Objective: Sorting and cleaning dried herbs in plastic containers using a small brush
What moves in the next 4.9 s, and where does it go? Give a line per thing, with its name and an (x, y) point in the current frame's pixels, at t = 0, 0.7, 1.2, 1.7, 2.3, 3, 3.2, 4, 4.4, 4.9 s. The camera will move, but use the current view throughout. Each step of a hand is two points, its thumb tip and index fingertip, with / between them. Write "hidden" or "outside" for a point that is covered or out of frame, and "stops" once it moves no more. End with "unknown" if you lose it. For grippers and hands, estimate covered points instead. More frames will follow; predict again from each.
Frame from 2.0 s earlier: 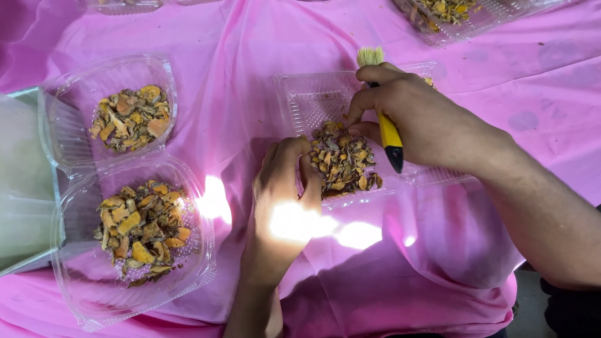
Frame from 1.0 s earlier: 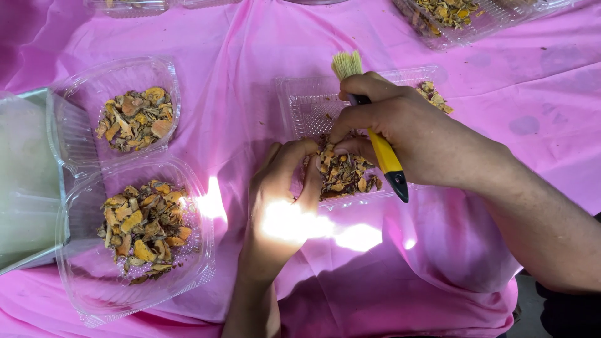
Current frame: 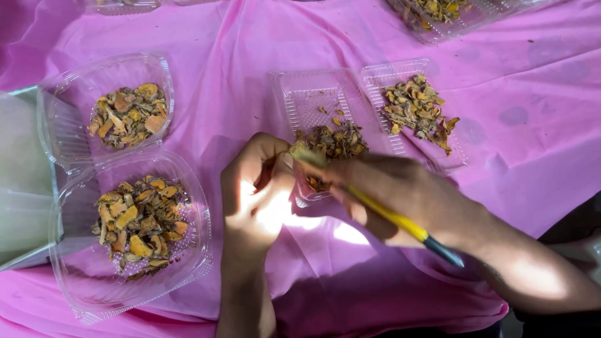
yellow-handled brush: (374, 205) (387, 204) (379, 184) (398, 179) (439, 181) (391, 148) (386, 144) (401, 176) (428, 204) (442, 214)
dried orange herb slice: (291, 151) (299, 153) (300, 154) (334, 166) (342, 158) hidden hidden hidden hidden hidden
dried orange herb slice: hidden hidden hidden hidden hidden hidden hidden (354, 159) (335, 162) (328, 157)
left hand: (287, 162)/(296, 173) (292, 161)/(299, 171) (296, 166)/(303, 179) (322, 188)/(325, 183) (329, 171)/(334, 169) (302, 163)/(318, 175) (289, 163)/(308, 177) (344, 172)/(350, 174) (335, 171)/(341, 171) (326, 166)/(332, 170)
right hand: (341, 197)/(320, 172) (357, 192)/(339, 173) (347, 182)/(338, 160) (357, 176)/(348, 153) (402, 164)/(403, 153) (361, 165)/(377, 171) (369, 162)/(379, 168) (371, 170)/(368, 165) (404, 198)/(398, 175) (414, 203)/(404, 183)

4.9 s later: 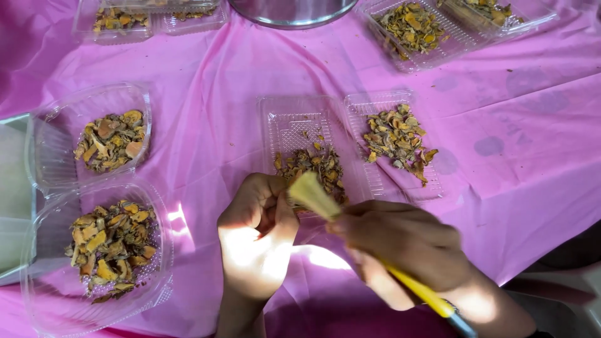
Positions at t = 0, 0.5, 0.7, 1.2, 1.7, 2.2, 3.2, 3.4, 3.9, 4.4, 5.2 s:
yellow-handled brush: (377, 258) (357, 208) (365, 212) (391, 250) (406, 212) (425, 153) (325, 188) (327, 179) (353, 183) (350, 188) (359, 221)
dried orange herb slice: (289, 190) (307, 197) (315, 203) (302, 204) (305, 206) hidden hidden hidden hidden hidden hidden
dried orange herb slice: hidden hidden hidden hidden hidden hidden hidden hidden (306, 194) (300, 193) (278, 191)
left hand: (287, 198)/(293, 202) (302, 210)/(301, 223) (305, 210)/(308, 210) (291, 223)/(295, 217) (293, 216)/(291, 225) (269, 184)/(278, 172) (244, 204)/(254, 190) (245, 198)/(254, 181) (294, 207)/(304, 195) (289, 204)/(295, 200) (269, 198)/(273, 204)
right hand: (353, 246)/(345, 225) (322, 207)/(321, 192) (333, 206)/(326, 194) (360, 236)/(353, 220) (360, 197)/(348, 191) (397, 137)/(386, 128) (315, 202)/(307, 204) (297, 195)/(296, 195) (308, 193)/(307, 189) (312, 189)/(309, 176) (322, 199)/(313, 191)

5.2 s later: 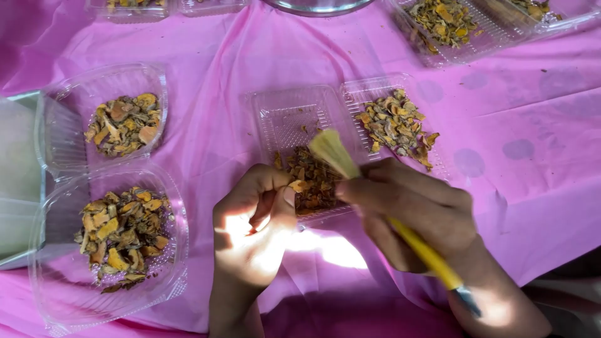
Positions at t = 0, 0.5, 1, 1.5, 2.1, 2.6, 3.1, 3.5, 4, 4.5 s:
yellow-handled brush: (393, 223) (363, 205) (400, 237) (381, 202) (431, 139) (346, 176) (352, 132) (319, 162) (345, 167) (383, 182)
dried orange herb slice: (298, 186) (312, 196) (301, 182) (316, 184) hidden hidden hidden hidden hidden hidden
left hand: (287, 192)/(293, 199) (309, 203)/(310, 204) (295, 192)/(299, 195) (300, 193)/(307, 188) (270, 180)/(280, 160) (271, 183)/(280, 173) (265, 179)/(277, 172) (262, 179)/(277, 172) (286, 181)/(290, 175) (284, 185)/(287, 179)
right hand: (352, 198)/(342, 189) (326, 203)/(320, 185) (357, 214)/(344, 199) (334, 190)/(330, 180) (387, 137)/(374, 126) (345, 170)/(322, 169) (314, 134)/(314, 128) (317, 180)/(284, 164) (301, 171)/(303, 168) (339, 170)/(321, 153)

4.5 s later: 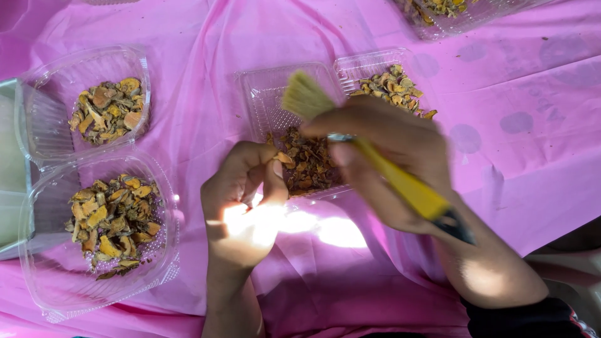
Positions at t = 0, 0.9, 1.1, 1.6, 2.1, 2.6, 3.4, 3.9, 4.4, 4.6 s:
yellow-handled brush: (376, 158) (339, 181) (347, 182) (354, 175) (351, 180) (338, 221) (351, 189) (438, 89) (439, 82) (439, 81)
dried orange herb slice: (284, 159) (285, 172) (290, 169) (298, 174) (290, 177) (294, 176) (300, 173) hidden hidden hidden
left hand: (277, 168)/(280, 161) (284, 178)/(289, 193) (290, 181)/(295, 171) (295, 184)/(298, 173) (286, 182)/(285, 191) (282, 182)/(281, 188) (289, 184)/(291, 171) (292, 194)/(285, 185) (258, 162)/(253, 154) (254, 157)/(247, 148)
right hand: (330, 148)/(312, 131) (306, 184)/(296, 173) (309, 188)/(303, 173) (308, 174)/(303, 163) (302, 175)/(292, 173) (306, 208)/(293, 178) (311, 187)/(307, 161) (419, 87)/(404, 96) (410, 77)/(407, 84) (404, 75)/(406, 85)

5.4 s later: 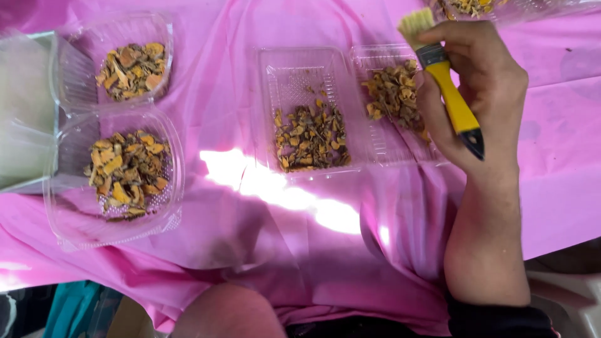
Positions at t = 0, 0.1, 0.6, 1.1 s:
yellow-handled brush: (443, 83) (441, 105) (320, 103) (326, 160)
left hand: (279, 165)/(266, 135) (287, 151)/(274, 119) (260, 141)/(246, 116) (252, 136)/(251, 123)
right hand: (422, 73)/(423, 44) (416, 85)/(438, 50) (299, 108)/(307, 103) (304, 168)/(290, 165)

